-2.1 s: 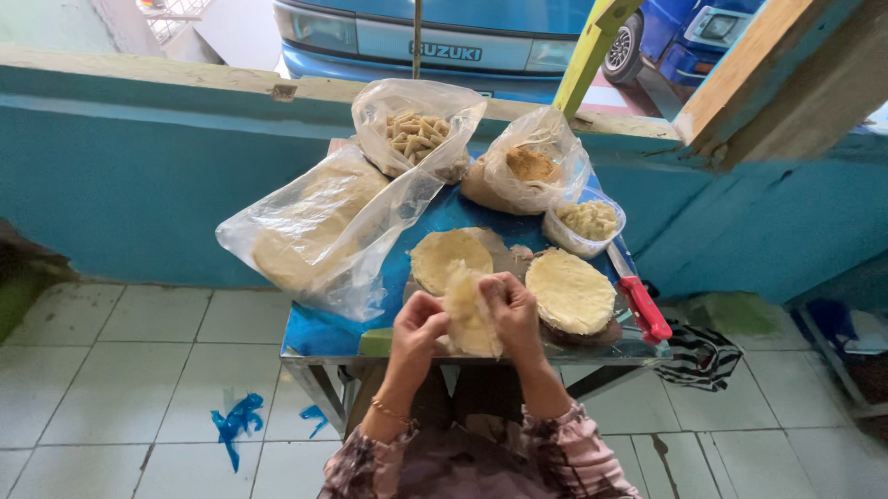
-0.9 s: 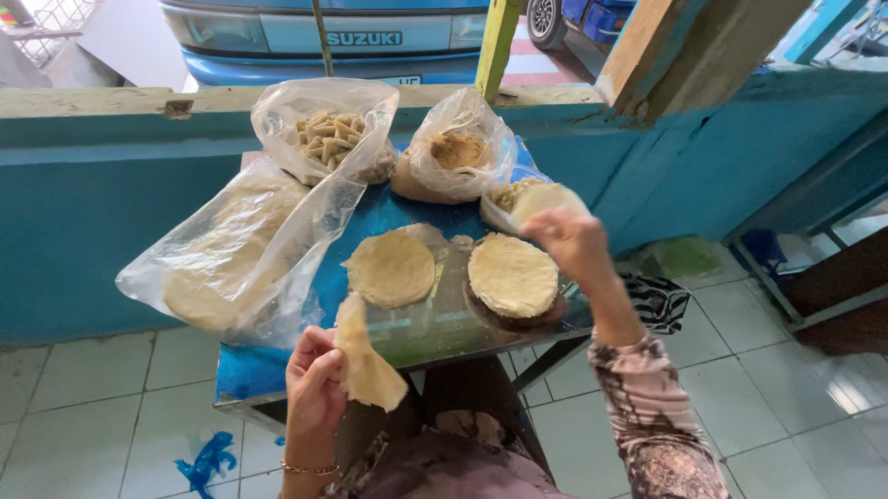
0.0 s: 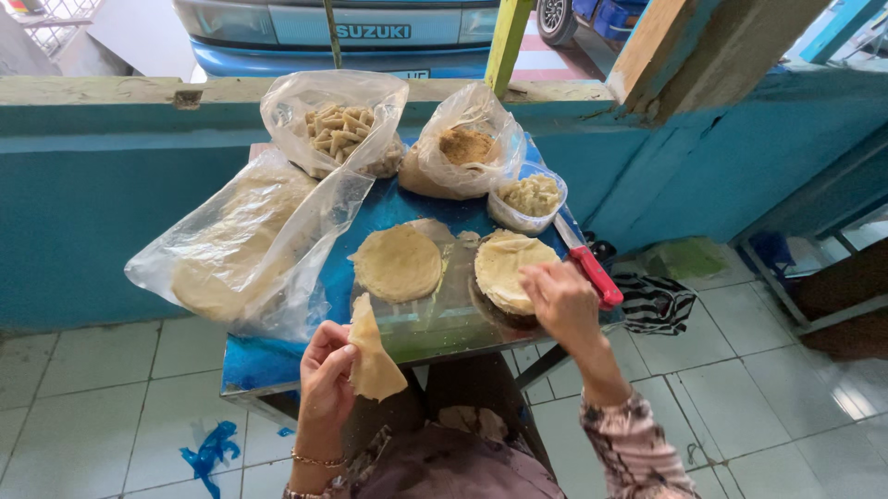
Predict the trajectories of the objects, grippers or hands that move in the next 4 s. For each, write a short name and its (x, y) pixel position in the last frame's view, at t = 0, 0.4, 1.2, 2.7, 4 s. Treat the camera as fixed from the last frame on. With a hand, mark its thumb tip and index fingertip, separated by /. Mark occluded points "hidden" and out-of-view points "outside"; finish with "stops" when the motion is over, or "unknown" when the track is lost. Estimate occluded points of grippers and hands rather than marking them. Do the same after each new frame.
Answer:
thin round dough wrapper: hidden hidden hidden (446, 324) (553, 196)
thin round dough wrapper: (370, 355) (391, 354) (418, 344) (433, 333) (353, 365)
left hand: (350, 347)/(346, 344) (373, 345)/(368, 341) (417, 331)/(419, 327) (422, 310)/(428, 314) (330, 333)/(339, 336)
right hand: (525, 283)/(525, 274) (528, 245)/(521, 246) (425, 349)/(432, 324) (468, 313)/(449, 307) (544, 214)/(548, 213)

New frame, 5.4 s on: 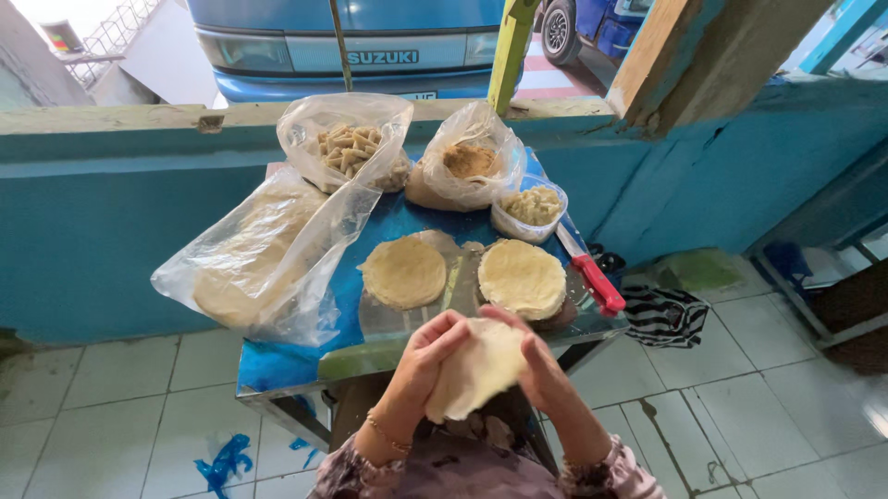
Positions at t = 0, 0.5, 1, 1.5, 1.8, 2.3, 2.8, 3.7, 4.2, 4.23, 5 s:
thin round dough wrapper: (476, 367) (491, 377) (512, 364) (520, 280) (519, 279) (521, 280) (526, 274) stops
thin round dough wrapper: (404, 272) (404, 272) (404, 272) (404, 272) (404, 272) (404, 272) (404, 272) (407, 257) (412, 260) (413, 261) (445, 251)
left hand: (460, 326)/(466, 333) (460, 356)/(468, 356) (474, 353)/(478, 349) (496, 260)/(491, 247) (491, 268)/(485, 249) (490, 271)/(479, 256) (410, 264)/(410, 260) (406, 273)/(405, 276) (402, 271)/(390, 259) (404, 272)/(393, 259) (384, 282)/(365, 258)
right hand: (529, 340)/(490, 320) (516, 342)/(508, 344) (545, 337)/(537, 337) (546, 257)/(549, 254) (546, 258)/(551, 254) (560, 269)/(568, 256) (463, 305)/(463, 295) (417, 276)/(418, 271) (429, 249)/(427, 251) (431, 246)/(429, 247) (460, 231)/(463, 228)

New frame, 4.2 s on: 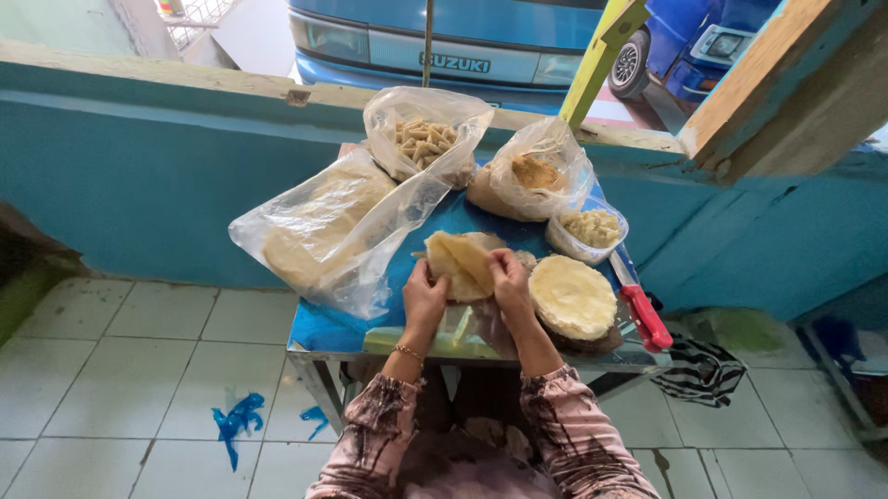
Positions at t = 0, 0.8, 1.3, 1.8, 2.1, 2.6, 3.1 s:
thin round dough wrapper: (465, 261) (498, 257) (503, 237) (462, 293) stops
left hand: (447, 271)/(439, 257) (427, 276)/(414, 250) (444, 262)/(468, 263) (420, 258)/(461, 260) (427, 264)/(463, 260) (446, 306)/(444, 286) (434, 308)/(441, 302)
right hand: (480, 250)/(477, 252) (511, 241)/(513, 240) (496, 266)/(493, 255) (479, 309)/(480, 295) (463, 325)/(461, 312) (474, 327)/(465, 316) (450, 328)/(453, 310)

